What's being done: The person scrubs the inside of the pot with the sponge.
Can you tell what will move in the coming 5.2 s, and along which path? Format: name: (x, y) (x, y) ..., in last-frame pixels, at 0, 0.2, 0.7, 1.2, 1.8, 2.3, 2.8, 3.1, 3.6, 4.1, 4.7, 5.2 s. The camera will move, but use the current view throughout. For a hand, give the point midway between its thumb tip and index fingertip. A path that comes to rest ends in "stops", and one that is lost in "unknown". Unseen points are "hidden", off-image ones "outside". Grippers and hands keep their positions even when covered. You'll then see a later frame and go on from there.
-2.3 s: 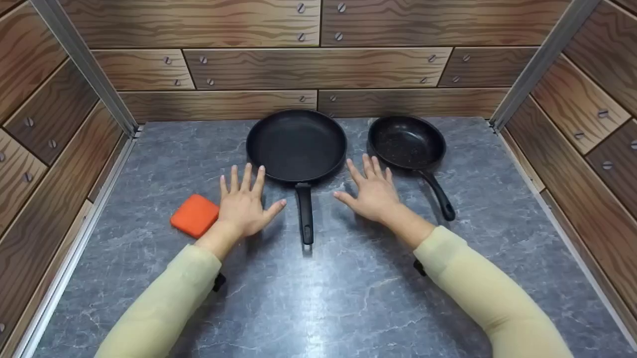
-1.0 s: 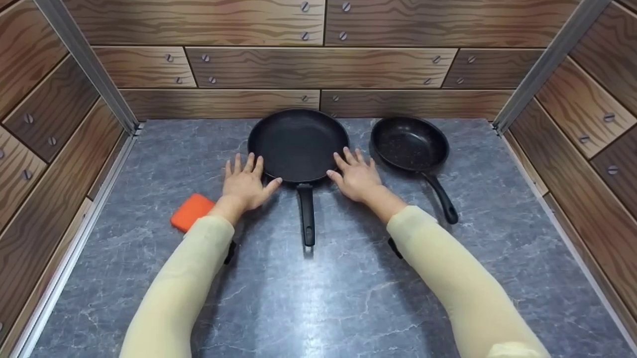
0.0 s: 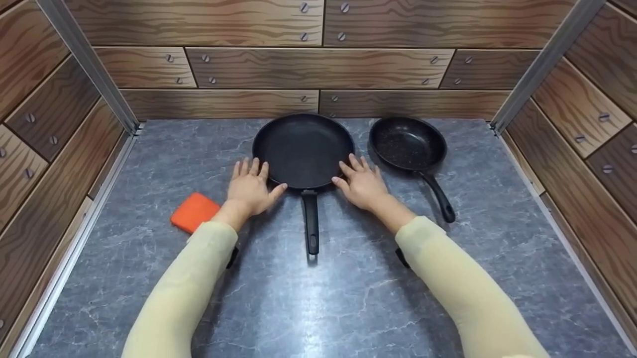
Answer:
large black frying pan: (304, 154) (305, 156) (310, 162) (313, 168) (316, 174) (319, 179) (320, 184) (322, 188) stops
left hand: (287, 178) (289, 181) (293, 187) (295, 193) (297, 200) (299, 205) (300, 213) unknown
right hand: (346, 175) (348, 178) (353, 184) (356, 190) unknown

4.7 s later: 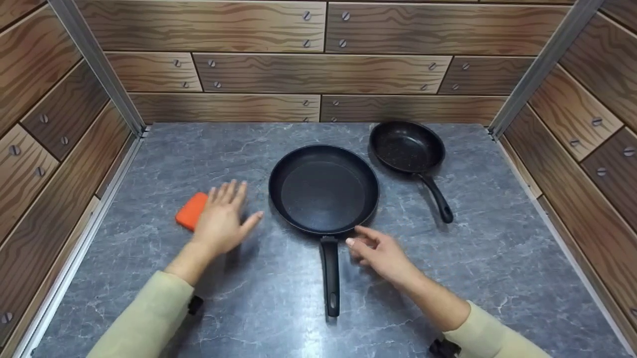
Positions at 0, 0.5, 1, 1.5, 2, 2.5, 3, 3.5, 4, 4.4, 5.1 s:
orange sponge: (194, 212) (194, 212) (204, 212) (206, 210) (227, 195) (268, 186) (293, 195) (299, 200) (299, 206) (302, 209) (317, 219)
left hand: (266, 201) (229, 203) (221, 211) (222, 213) (241, 199) (280, 193) (306, 200) (313, 206) (312, 211) (314, 215) (328, 224)
right hand: (361, 236) (348, 245) (342, 247) stops

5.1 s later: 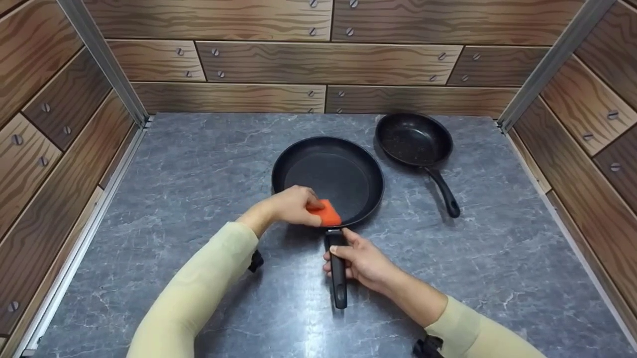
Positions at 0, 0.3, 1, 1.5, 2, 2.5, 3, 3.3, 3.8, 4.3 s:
orange sponge: (322, 213) (327, 214) (329, 214) (339, 215) (352, 213) (360, 209) (365, 206) (367, 202) (373, 191) (374, 183)
left hand: (332, 218) (336, 220) (338, 219) (348, 219) (361, 218) (370, 213) (374, 208) (377, 205) (381, 194) (383, 186)

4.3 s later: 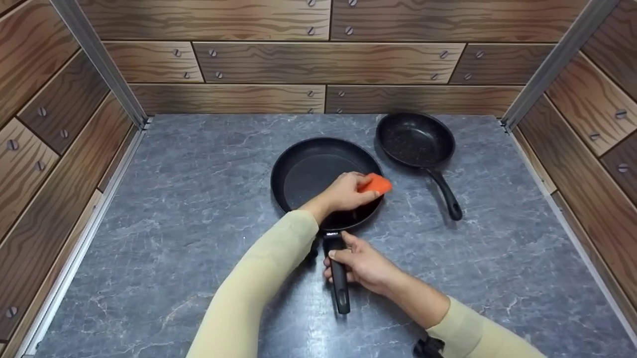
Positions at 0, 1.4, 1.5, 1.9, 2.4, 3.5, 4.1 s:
orange sponge: (374, 185) (370, 175) (369, 174) (365, 173) (362, 171) (348, 159) (333, 151)
left hand: (383, 188) (382, 183) (380, 182) (379, 182) (374, 182) (359, 164) (344, 157)

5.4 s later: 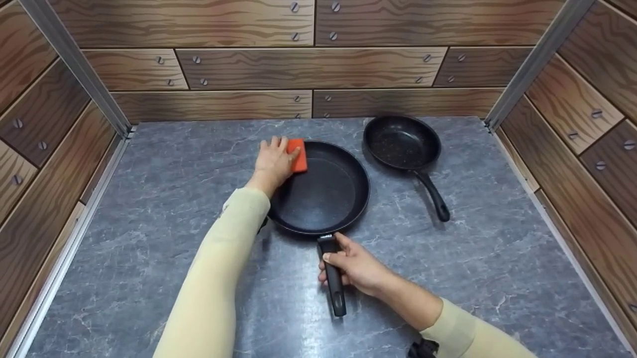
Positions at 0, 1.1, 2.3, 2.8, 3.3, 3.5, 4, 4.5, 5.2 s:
orange sponge: (295, 155) (280, 164) (272, 174) (271, 180) (271, 185) (270, 187) (271, 193) (271, 199) (276, 207)
left hand: (307, 162) (292, 174) (277, 189) (277, 193) (282, 197) (283, 198) (284, 204) (284, 208) (288, 214)

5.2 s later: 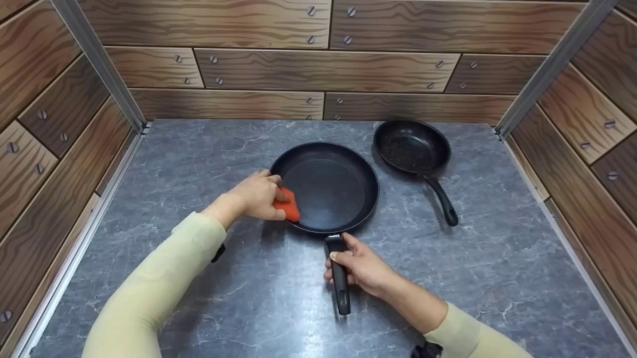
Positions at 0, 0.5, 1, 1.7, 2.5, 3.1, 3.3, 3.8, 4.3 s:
orange sponge: (286, 205) (292, 210) (296, 214) (308, 219) (332, 223) (346, 221) (350, 219) (355, 210) (356, 201)
left hand: (297, 212) (302, 217) (307, 219) (318, 223) (341, 226) (355, 223) (359, 221) (365, 215) (367, 208)

